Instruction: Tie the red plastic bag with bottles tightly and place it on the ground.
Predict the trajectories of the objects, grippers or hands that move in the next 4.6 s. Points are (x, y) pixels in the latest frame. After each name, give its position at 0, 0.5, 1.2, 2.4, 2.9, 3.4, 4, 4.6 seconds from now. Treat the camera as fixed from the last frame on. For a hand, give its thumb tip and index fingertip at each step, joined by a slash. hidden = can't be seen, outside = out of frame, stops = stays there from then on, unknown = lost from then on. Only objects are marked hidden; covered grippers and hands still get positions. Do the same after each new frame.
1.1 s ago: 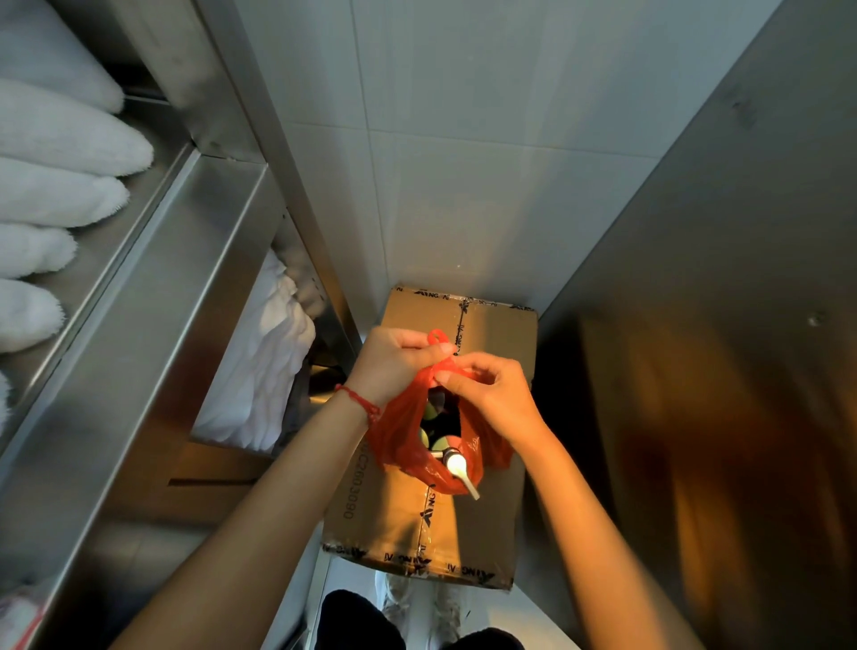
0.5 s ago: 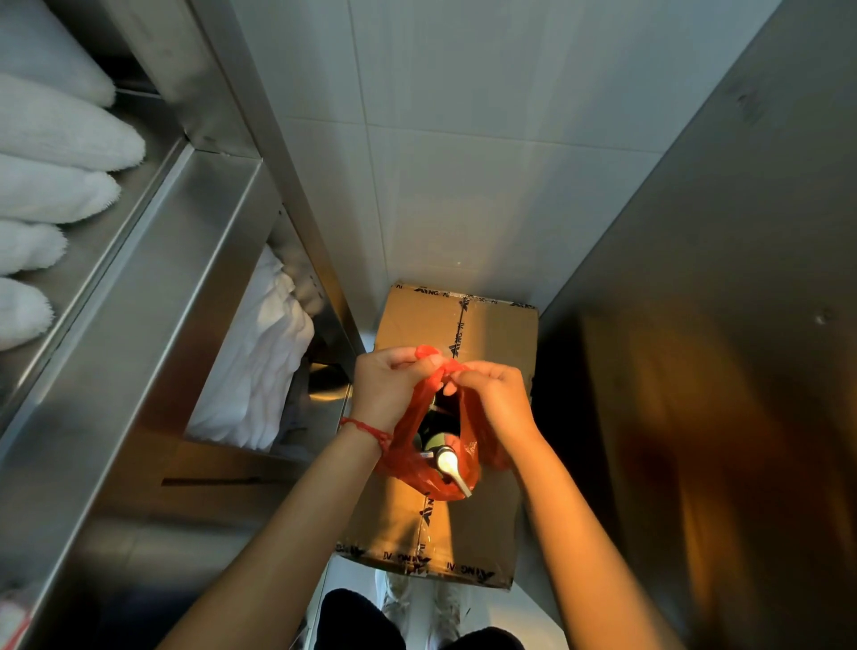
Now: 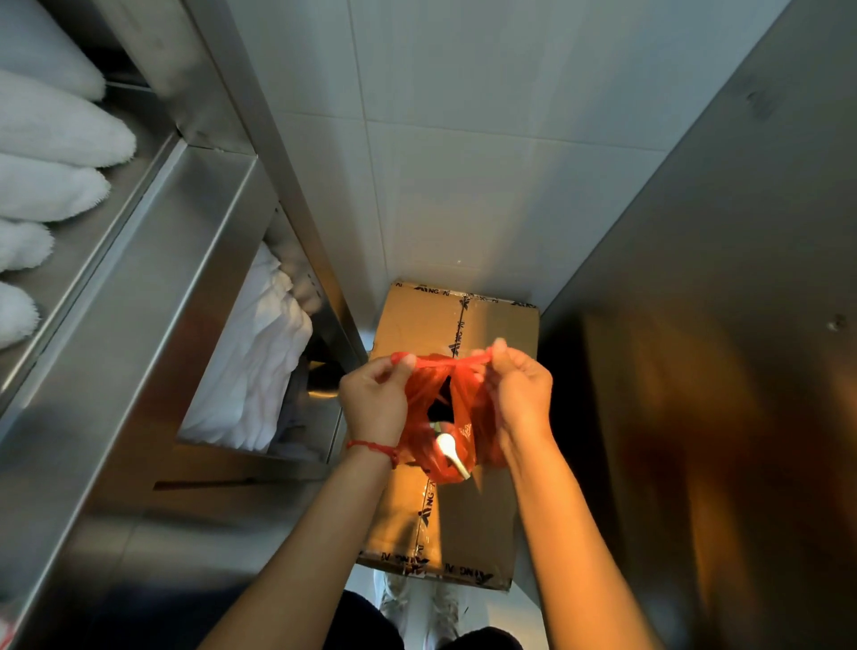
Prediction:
red plastic bag with bottles: (447, 415) (442, 408) (447, 415) (449, 422) (432, 433) (433, 513) outside outside
left hand: (410, 354)/(418, 361) (363, 372)/(372, 367) (393, 354)/(403, 353) (448, 342)/(458, 336) (440, 347)/(455, 351) (358, 448)/(368, 430) outside outside
right hand: (493, 339)/(473, 357) (534, 365)/(522, 365) (514, 355)/(502, 364) (444, 375)/(434, 365) (427, 387)/(415, 386) (433, 438)/(419, 458) outside outside

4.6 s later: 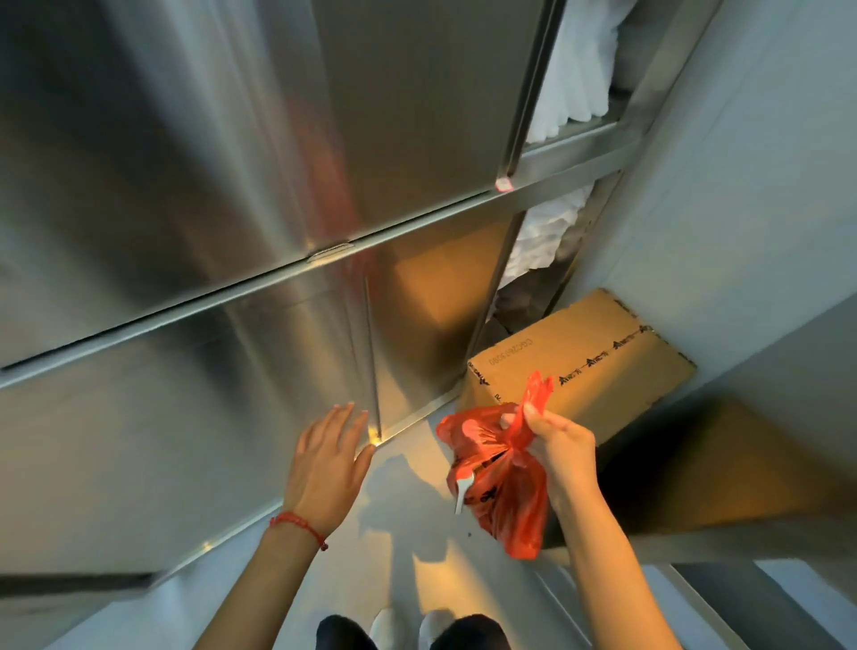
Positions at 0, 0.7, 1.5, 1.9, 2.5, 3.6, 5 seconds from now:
red plastic bag with bottles: (498, 472) (353, 644) outside outside hidden hidden outside
left hand: (375, 424)/(359, 428) outside unknown
right hand: (519, 403)/(509, 409) (325, 556)/(316, 579) outside outside unknown

